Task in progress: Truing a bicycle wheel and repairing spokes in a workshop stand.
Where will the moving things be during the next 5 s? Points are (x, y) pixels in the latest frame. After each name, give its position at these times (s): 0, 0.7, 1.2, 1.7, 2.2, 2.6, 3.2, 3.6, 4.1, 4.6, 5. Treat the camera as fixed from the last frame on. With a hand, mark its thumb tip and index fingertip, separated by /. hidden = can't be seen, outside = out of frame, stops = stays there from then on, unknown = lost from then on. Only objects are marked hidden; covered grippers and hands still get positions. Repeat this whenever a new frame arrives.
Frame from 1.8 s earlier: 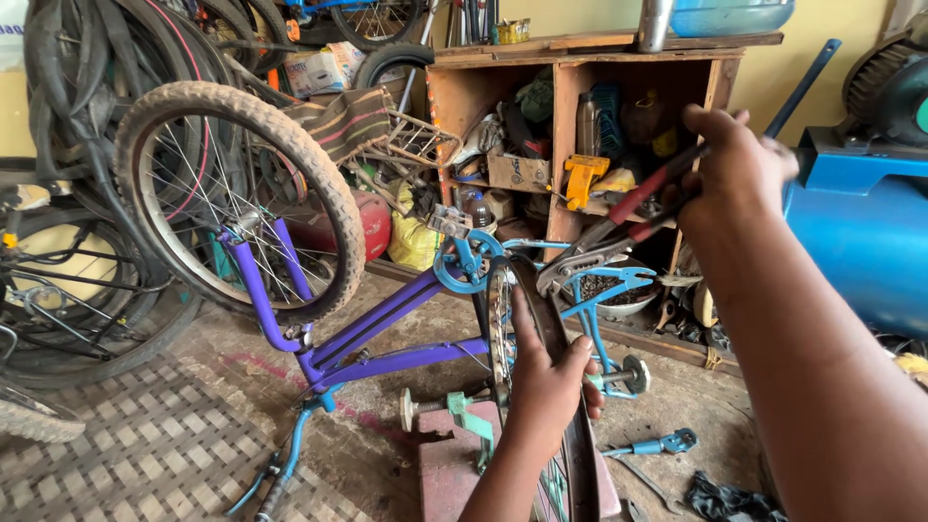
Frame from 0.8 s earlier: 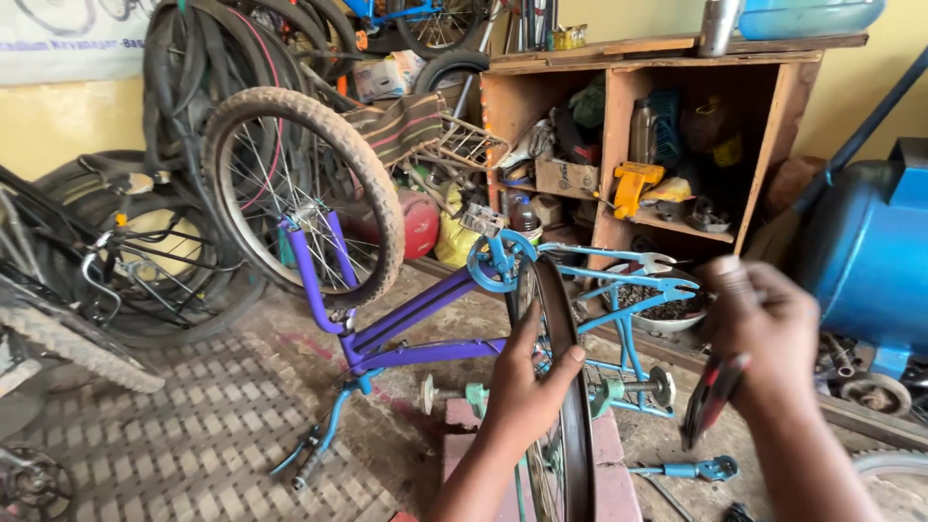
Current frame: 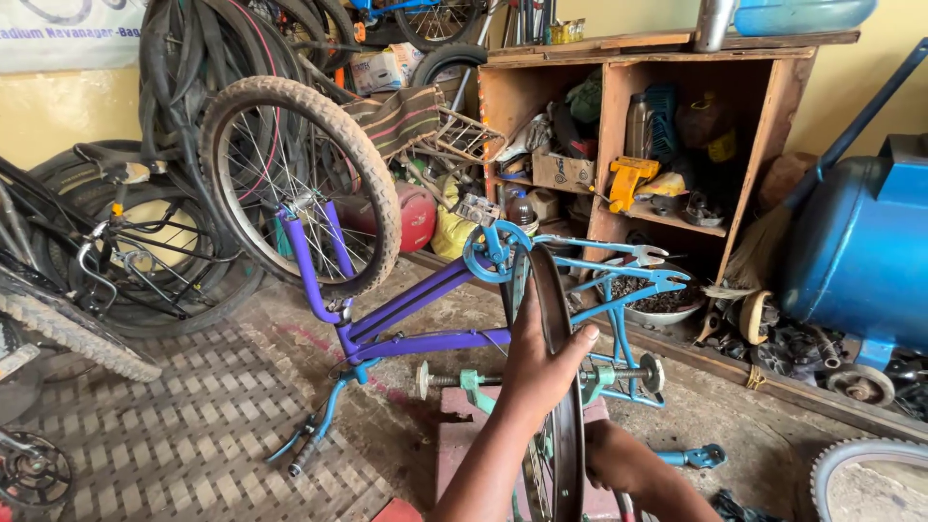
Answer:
red-handled tongue-and-groove pliers: (667, 483) (667, 483) (667, 483) (667, 483) (667, 483) (667, 483) (667, 483) (667, 483) (667, 483) (667, 483) (807, 401)
left hand: (596, 329)/(532, 274) (595, 327)/(530, 276) (593, 328)/(529, 275) (596, 333)/(529, 275) (594, 333)/(526, 279) (595, 333)/(528, 280) (593, 334)/(529, 279) (595, 334)/(529, 279) (594, 335)/(529, 280) (594, 336)/(528, 281) (564, 323)/(544, 277)
right hand: (582, 458)/(574, 464) (587, 383)/(579, 389) (573, 394)/(558, 389) (580, 401)/(575, 388) (578, 421)/(563, 401) (579, 398)/(567, 392) (588, 412)/(596, 417) (580, 392)/(579, 394) (591, 397)/(598, 399) (588, 411)/(590, 413) (832, 244)/(818, 234)

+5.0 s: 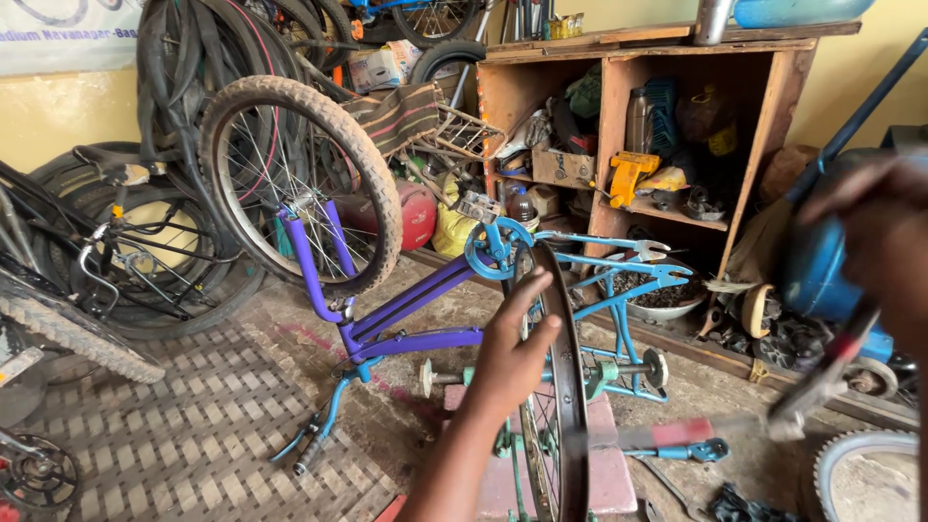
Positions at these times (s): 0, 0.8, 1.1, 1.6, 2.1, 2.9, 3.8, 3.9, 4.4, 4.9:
bare spoked bicycle wheel rim: (551, 389) (552, 387) (555, 389) (546, 384) (545, 382) (545, 389) (533, 387) (532, 385) (538, 389) (541, 389)
red-handled tongue-and-groove pliers: (805, 394) (603, 250) (595, 244) (577, 254) (568, 260) (545, 254) (573, 207) (581, 195) (567, 192) (569, 196)
left hand: (561, 318)/(540, 271) (528, 252)/(522, 237) (538, 262)/(536, 224) (547, 275)/(552, 235) (541, 267)/(545, 224) (518, 230)/(516, 200) (513, 268)/(500, 246) (536, 295)/(506, 275) (564, 321)/(497, 272) (568, 319)/(504, 276)
right hand: (832, 233)/(817, 224) (742, 116)/(752, 90) (643, 120)/(677, 53) (629, 234)/(565, 142) (630, 340)/(571, 243) (669, 271)/(634, 253) (660, 178)/(615, 152) (660, 159)/(624, 132) (633, 162)/(599, 129) (640, 162)/(604, 136)

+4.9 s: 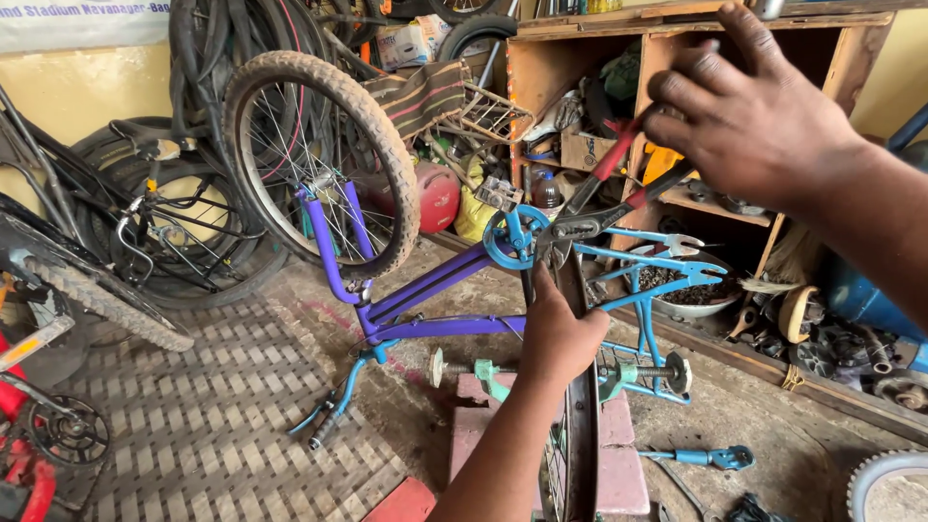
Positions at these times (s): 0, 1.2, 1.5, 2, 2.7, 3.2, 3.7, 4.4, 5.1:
red-handled tongue-and-groove pliers: (616, 181) (622, 188) (632, 193) (631, 188) (635, 190) (623, 185) (633, 191) stops
left hand: (598, 310)/(531, 261) (607, 318)/(537, 264) (603, 320)/(542, 261) (611, 328)/(547, 270) (604, 315)/(541, 256) (604, 310)/(544, 263) (605, 312)/(568, 267) (605, 317)/(548, 256) (604, 314)/(550, 261)
right hand: (692, 143)/(652, 112) (704, 135)/(684, 114) (715, 144)/(700, 126) (705, 142)/(684, 114) (724, 146)/(699, 126) (698, 134)/(681, 116) (717, 147)/(691, 127) (728, 154)/(693, 128) (718, 146)/(684, 125)

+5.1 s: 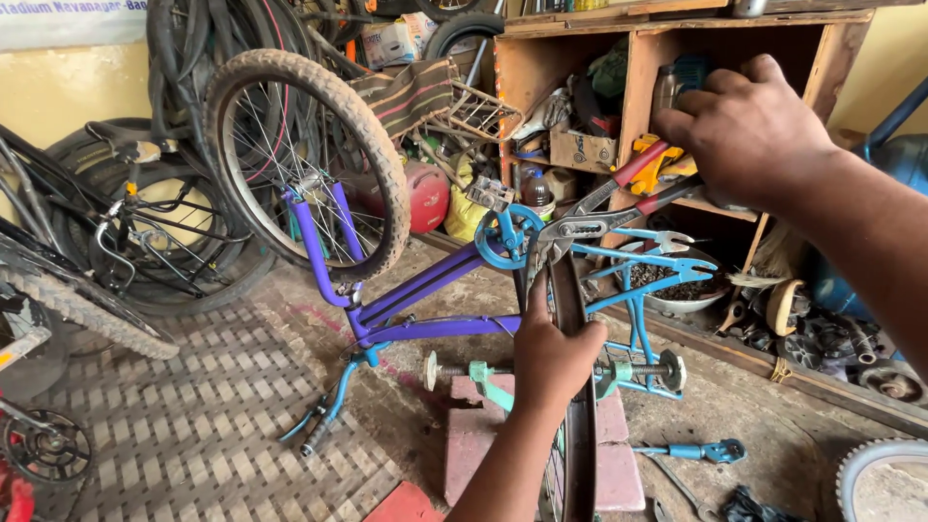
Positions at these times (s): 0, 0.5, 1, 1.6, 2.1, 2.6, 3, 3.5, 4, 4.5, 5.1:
red-handled tongue-and-groove pliers: (622, 193) (674, 129) (732, 283) (702, 265) (699, 262) (701, 259) (698, 261) (700, 260) stops
left hand: (596, 322)/(541, 267) (603, 350)/(531, 311) (585, 447)/(560, 406) (591, 407)/(568, 391) (584, 382)/(558, 366) (579, 395)/(553, 390) (579, 418)/(549, 410) (587, 381)/(555, 364) (584, 428)/(554, 420) (590, 401)/(563, 383) (579, 428)/(556, 424)
right hand: (707, 150)/(673, 130) (749, 157)/(773, 83) (692, 340)/(719, 336) (667, 339)/(700, 318) (657, 323)/(681, 315) (660, 331)/(691, 316) (660, 334)/(696, 317) (661, 335)/(697, 319) stops

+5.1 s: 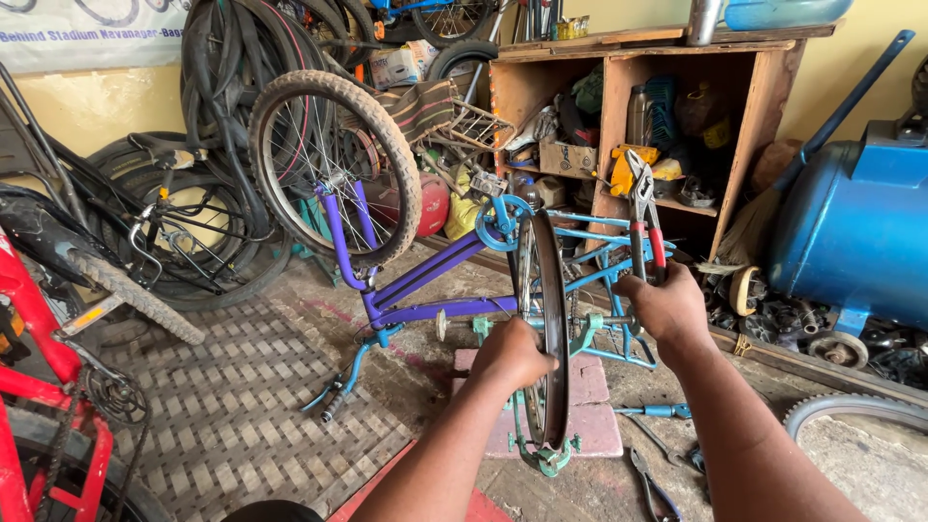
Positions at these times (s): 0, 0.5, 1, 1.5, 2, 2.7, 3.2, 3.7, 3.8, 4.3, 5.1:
red-handled tongue-and-groove pliers: (645, 229) (648, 213) (633, 186) (622, 185) (612, 175) (593, 167) (581, 160) (656, 140) (653, 178) (655, 240) (644, 251)
left hand: (552, 363)/(533, 362) (557, 354)/(531, 340) (574, 278)/(537, 240) (569, 278)/(532, 206) (575, 270)/(535, 212) (573, 267)/(526, 213) (571, 265)/(519, 214) (582, 259)/(528, 219) (577, 266)/(529, 235) (561, 345)/(548, 348) (566, 364)/(546, 354)
right hand: (617, 286)/(646, 277) (636, 281)/(670, 255) (710, 187)/(684, 166) (691, 176)/(657, 150) (670, 142)/(645, 123) (632, 111)/(627, 107) (614, 102)/(599, 98) (673, 197)/(723, 170) (641, 232)/(673, 239) (626, 282)/(637, 306) (618, 295)/(636, 317)

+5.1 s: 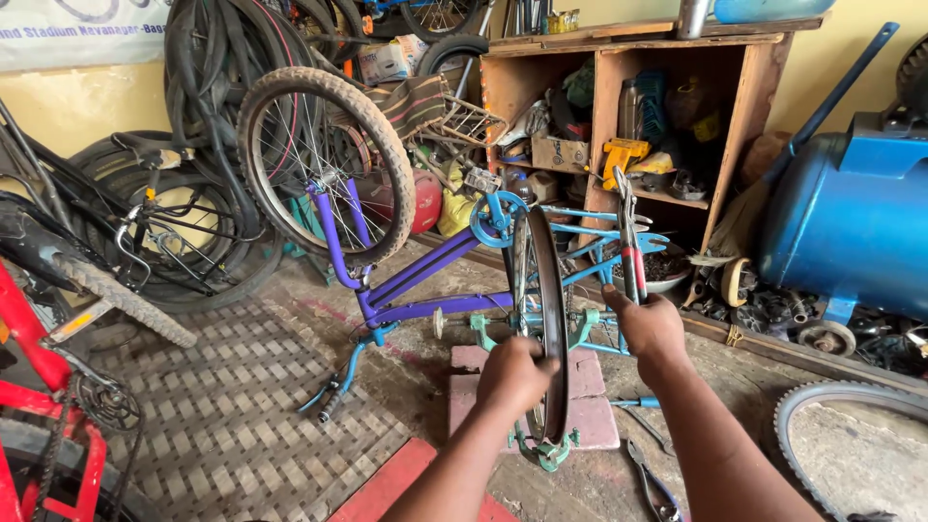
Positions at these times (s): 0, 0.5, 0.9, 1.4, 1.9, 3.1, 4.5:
bare spoked bicycle wheel rim: (539, 326) (531, 324) (530, 325) (532, 325) (534, 325) (536, 325) (568, 331)
left hand: (557, 362)/(537, 352) (550, 365)/(532, 363) (550, 336)/(526, 334) (548, 368)/(524, 369) (551, 333)/(530, 330) (552, 341)/(528, 333) (506, 333)/(514, 332)
right hand: (606, 291)/(625, 312) (615, 292)/(635, 310) (610, 292)/(631, 314) (612, 291)/(634, 312) (612, 291)/(635, 312) (614, 291)/(640, 311) (670, 422)/(665, 429)

